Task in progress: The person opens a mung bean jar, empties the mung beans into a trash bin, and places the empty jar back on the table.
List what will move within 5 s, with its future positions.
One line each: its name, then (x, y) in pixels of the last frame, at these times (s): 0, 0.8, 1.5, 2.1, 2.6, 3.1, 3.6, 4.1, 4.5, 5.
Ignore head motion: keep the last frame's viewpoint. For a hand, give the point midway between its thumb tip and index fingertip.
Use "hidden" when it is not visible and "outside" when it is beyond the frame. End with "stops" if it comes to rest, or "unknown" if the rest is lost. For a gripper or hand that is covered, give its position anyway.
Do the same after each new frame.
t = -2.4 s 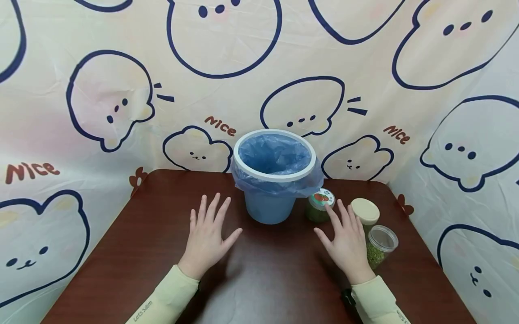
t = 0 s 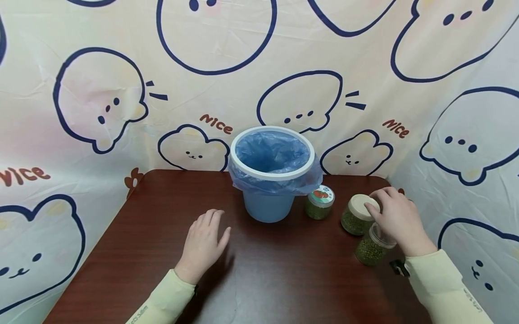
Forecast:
clear plastic mung bean jar: (357, 217) (357, 217) (357, 217) (360, 212) (372, 192) (370, 188) (359, 186) (347, 187) (328, 194) (305, 208)
cream jar lid: (363, 206) (364, 206) (364, 206) (367, 202) (384, 183) (383, 178) (373, 174) (364, 176) (346, 186) (323, 200)
left hand: (221, 221) (224, 227) (224, 227) (223, 227) (225, 227) (224, 223) (230, 214) (238, 211) (245, 206) (260, 213)
right hand: (363, 201) (353, 202) (352, 204) (356, 198) (374, 176) (374, 171) (366, 164) (358, 168) (341, 177) (317, 193)

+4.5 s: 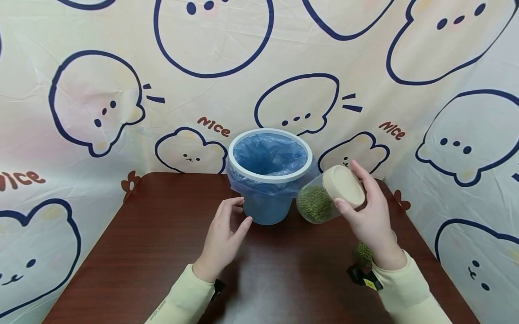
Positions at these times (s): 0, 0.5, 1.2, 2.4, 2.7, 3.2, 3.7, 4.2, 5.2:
clear plastic mung bean jar: (326, 196) (304, 210) (286, 224) (277, 227) (277, 227) (276, 227) (272, 227) (272, 228) (274, 231)
cream jar lid: (344, 187) (322, 202) (303, 216) (300, 221) (301, 223) (299, 223) (295, 221) (296, 223) (296, 225)
left hand: (243, 209) (259, 215) (271, 225) (267, 226) stops
right hand: (338, 178) (315, 195) (296, 210) (292, 217) (292, 218) (291, 217) (286, 212) stops

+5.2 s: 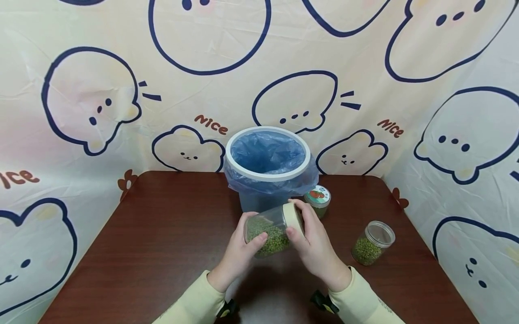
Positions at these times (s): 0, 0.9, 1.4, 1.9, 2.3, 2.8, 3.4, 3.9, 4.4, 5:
right hand: (281, 211) (279, 215) (278, 216) (279, 219) (282, 224) (287, 216) (283, 218) (284, 225) (285, 235) (286, 227)

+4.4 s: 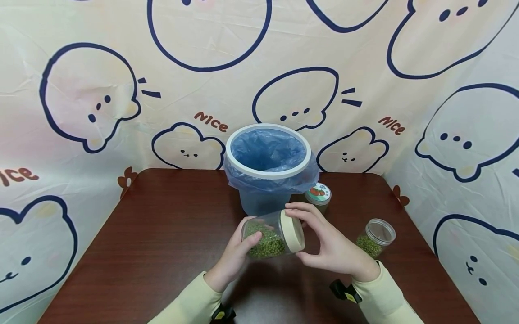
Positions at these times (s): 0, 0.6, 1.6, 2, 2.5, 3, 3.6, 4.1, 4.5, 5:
cream jar lid: (292, 231) (291, 228) (291, 229) (292, 230) (291, 230) (304, 217) (308, 239) (313, 240) stops
right hand: (286, 234) (287, 225) (285, 229) (286, 233) (284, 230) (297, 218) (297, 237) (302, 240) stops

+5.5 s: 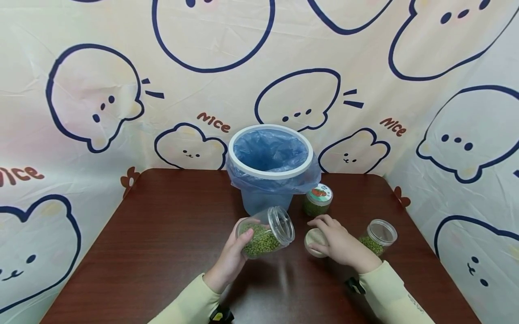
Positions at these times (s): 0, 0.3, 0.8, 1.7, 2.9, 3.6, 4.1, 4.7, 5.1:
clear plastic mung bean jar: (266, 233) (266, 234) (266, 234) (265, 238) (265, 242) (261, 243) (245, 224) (224, 188) (220, 165)
left hand: (251, 225) (251, 226) (251, 226) (250, 230) (252, 234) (246, 235) (231, 217) (210, 183) (205, 160)
right hand: (304, 234) (307, 225) (321, 200) (325, 166) (296, 167) (297, 171) stops

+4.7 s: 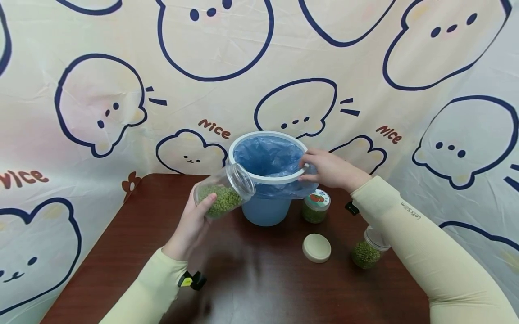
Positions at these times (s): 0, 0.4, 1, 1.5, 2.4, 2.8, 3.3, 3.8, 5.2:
clear plastic mung bean jar: (224, 192) (220, 169) (223, 156) (224, 153) (228, 150) (228, 150) (228, 149) (230, 148) (235, 148)
left hand: (210, 186) (206, 164) (211, 148) (212, 144) (214, 141) (215, 140) (217, 139) stops

